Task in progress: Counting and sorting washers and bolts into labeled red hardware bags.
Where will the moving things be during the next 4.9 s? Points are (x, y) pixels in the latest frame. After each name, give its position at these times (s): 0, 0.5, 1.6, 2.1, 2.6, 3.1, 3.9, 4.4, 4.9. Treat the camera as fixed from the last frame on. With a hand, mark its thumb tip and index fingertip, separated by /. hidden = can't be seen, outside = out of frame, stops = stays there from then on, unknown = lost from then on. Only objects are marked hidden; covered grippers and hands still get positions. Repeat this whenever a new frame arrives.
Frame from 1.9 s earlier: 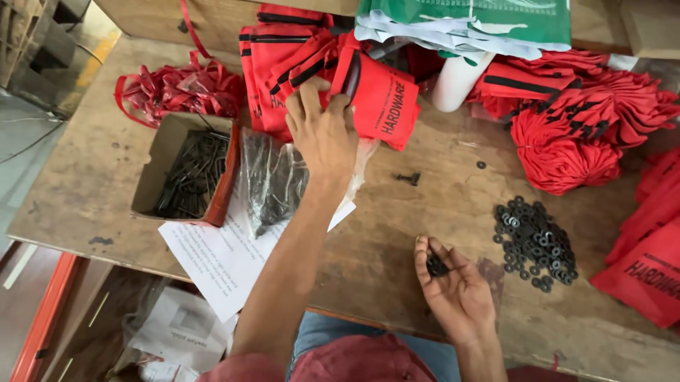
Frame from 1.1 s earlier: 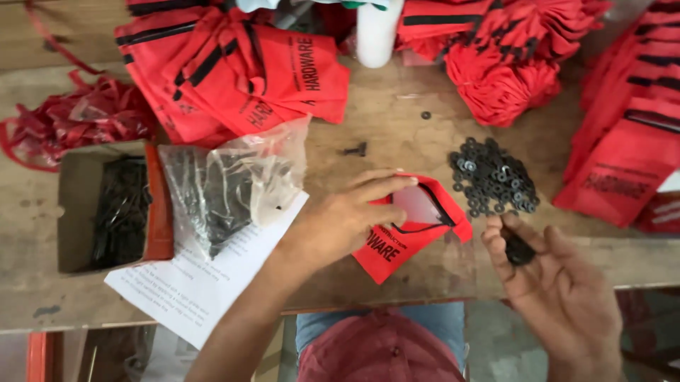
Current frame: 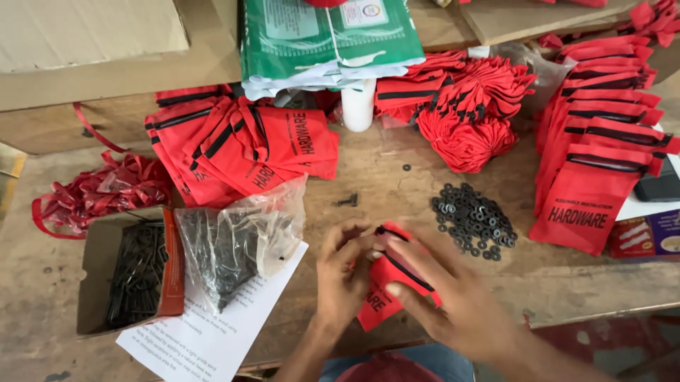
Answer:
red hardware zipper bag: (389, 280) (409, 274) (569, 230) stops
left hand: (366, 256)/(380, 245) (376, 265)/(377, 254) (370, 279)/(370, 267) (371, 280)/(371, 270) (367, 275)/(369, 264) (379, 291)/(382, 273) (342, 276)/(384, 271) (328, 272)/(383, 267) (330, 271)/(384, 267)
right hand: (395, 284)/(399, 239) (423, 293)/(424, 275) (471, 245)/(487, 226) (439, 217)/(442, 207) (411, 259)/(414, 251) (420, 272)/(412, 259) (431, 277)/(435, 265) (466, 268)/(471, 262) outside

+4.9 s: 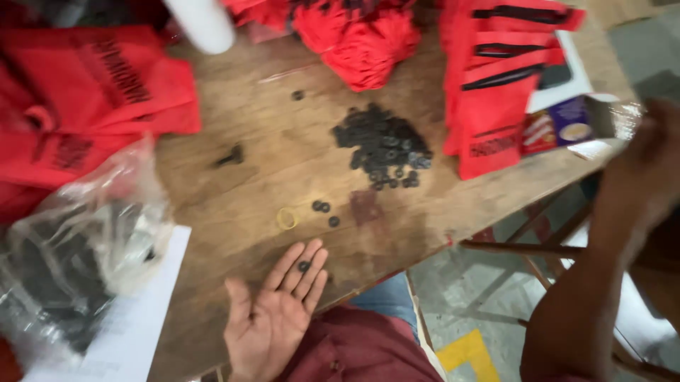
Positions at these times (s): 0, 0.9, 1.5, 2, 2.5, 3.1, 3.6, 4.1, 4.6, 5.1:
black washer: (304, 265) (295, 263) (289, 262) (288, 263) (286, 263) hidden hidden (289, 266) stops
black washer: (334, 221) (316, 252) (304, 272) (304, 273) (301, 273) hidden hidden (302, 274) stops
black washer: (325, 207) (325, 207) (327, 209) (331, 248) hidden hidden hidden (293, 278) stops
black washer: (318, 205) (318, 205) (318, 205) (318, 205) (318, 205) (318, 205) (318, 205) (318, 205) (318, 205) (315, 220)
left hand: (227, 278)/(301, 245) (212, 281)/(293, 242) (212, 283)/(287, 242) (211, 284)/(287, 242) (206, 288)/(284, 243) (213, 288)/(295, 243) (218, 294)/(292, 244) (211, 295)/(287, 244) (205, 292)/(284, 241) (203, 295)/(283, 241)
right hand: (620, 142)/(623, 126) (338, 242)/(338, 236) (332, 216)/(327, 200) (335, 209)/(335, 202) (335, 253)/(332, 243) (306, 272)/(287, 261) (306, 284)/(291, 273) (332, 275)/(328, 266) (339, 220)/(337, 203) (331, 227)/(332, 218)

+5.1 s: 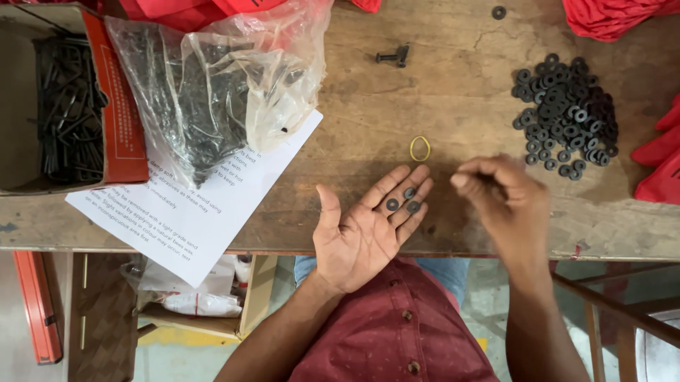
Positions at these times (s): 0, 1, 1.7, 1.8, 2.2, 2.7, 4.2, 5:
black washer: (392, 205) (388, 208) (391, 204) (392, 206) (394, 209) (393, 205) (392, 190) (394, 191)
black washer: (444, 164) (422, 190) (425, 189) (425, 190) (426, 190) (427, 189) (427, 172) (429, 173)
black washer: hidden hidden hidden hidden (416, 195) (418, 183) (418, 169) (422, 170)
left hand: (316, 183)/(409, 167) (316, 186)/(407, 170) (320, 182)/(411, 168) (321, 182)/(412, 169) (323, 187)/(417, 174) (327, 181)/(416, 172) (321, 168)/(417, 157) (323, 170)/(420, 158)
right hand: (458, 176)/(462, 167) (537, 194)/(539, 182) (526, 152)/(529, 145) (499, 167)/(505, 159) (423, 200)/(416, 182) (472, 196)/(478, 184) (523, 152)/(526, 132) (597, 159)/(633, 132)

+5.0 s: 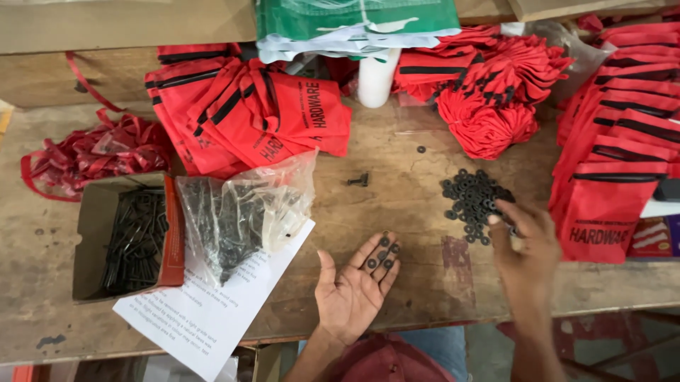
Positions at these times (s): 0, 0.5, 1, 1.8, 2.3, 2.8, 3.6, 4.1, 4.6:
black washer: (381, 255) (383, 253) (381, 252) (378, 247) (377, 244) (382, 243) (378, 244) (376, 241) (374, 239)
black washer: (388, 263) (389, 263) (385, 260) (383, 255) (383, 253) (388, 252) (385, 252) (381, 249) (380, 247)
black washer: (371, 263) (373, 262) (370, 260) (368, 254) (367, 252) (373, 251) (368, 251) (366, 250) (364, 248)
black washer: (394, 248) (396, 248) (392, 246) (390, 240) (390, 238) (394, 237) (390, 238) (387, 234) (384, 232)
black washer: (385, 242) (385, 240) (382, 238) (380, 233) (379, 232) (384, 230) (380, 230) (377, 228) (375, 226)
black washer: hidden hidden hidden hidden hidden hidden (384, 276) (391, 265) (383, 257)
left hand: (318, 249)/(382, 235) (318, 248)/(384, 233) (317, 246)/(379, 233) (317, 241)/(377, 228) (315, 240)/(378, 225) (318, 240)/(382, 226) (313, 239)/(379, 225) (309, 239)/(377, 224) (308, 239)/(373, 222)
right hand: (493, 222)/(502, 203) (466, 215)/(462, 198) (430, 251)/(426, 236) (448, 260)/(449, 251) (464, 253)/(466, 243) (474, 225)/(470, 206) (392, 280)/(389, 268) (399, 271)/(397, 270) (436, 261)/(429, 259)

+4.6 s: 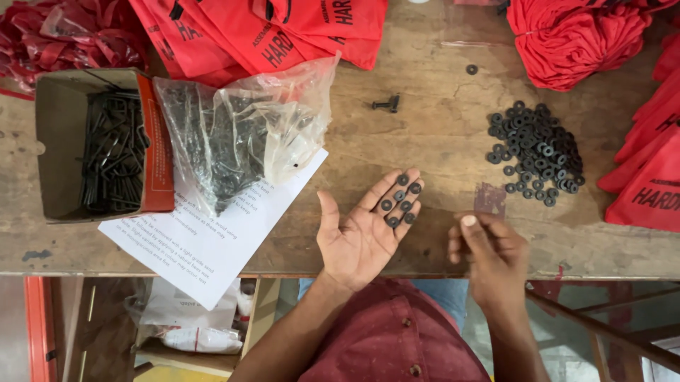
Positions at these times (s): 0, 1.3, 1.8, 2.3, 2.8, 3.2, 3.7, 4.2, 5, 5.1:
black washer: hidden hidden hidden hidden (521, 190) (466, 213) (398, 242) stops
left hand: (317, 189)/(400, 172) (319, 195)/(403, 179) (320, 195)/(402, 180) (331, 193)/(403, 180) (329, 193)/(401, 178) (327, 195)/(403, 180) (321, 194)/(399, 179) (318, 196)/(397, 178) stops
right hand: (468, 222)/(459, 218) (511, 191)/(518, 187) (510, 191)/(524, 193) (512, 191)/(528, 197) (527, 193)/(537, 198) (414, 243)/(417, 234) (419, 242)/(418, 231) (429, 250)/(423, 235) (423, 260)/(416, 247) (423, 261)/(418, 247)

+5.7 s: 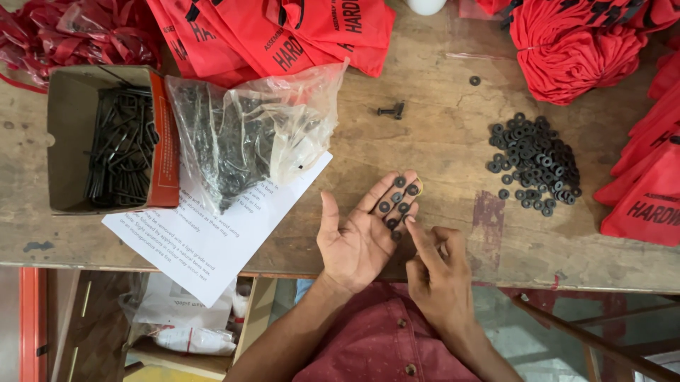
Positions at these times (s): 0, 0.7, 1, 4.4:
left hand: (318, 191)/(398, 175) (318, 190)/(398, 175) (319, 190)/(399, 175) (447, 200)/(455, 199)
right hand: (419, 258)/(412, 222) (408, 261)/(392, 226) (407, 259)/(392, 221) (440, 184)/(429, 176)

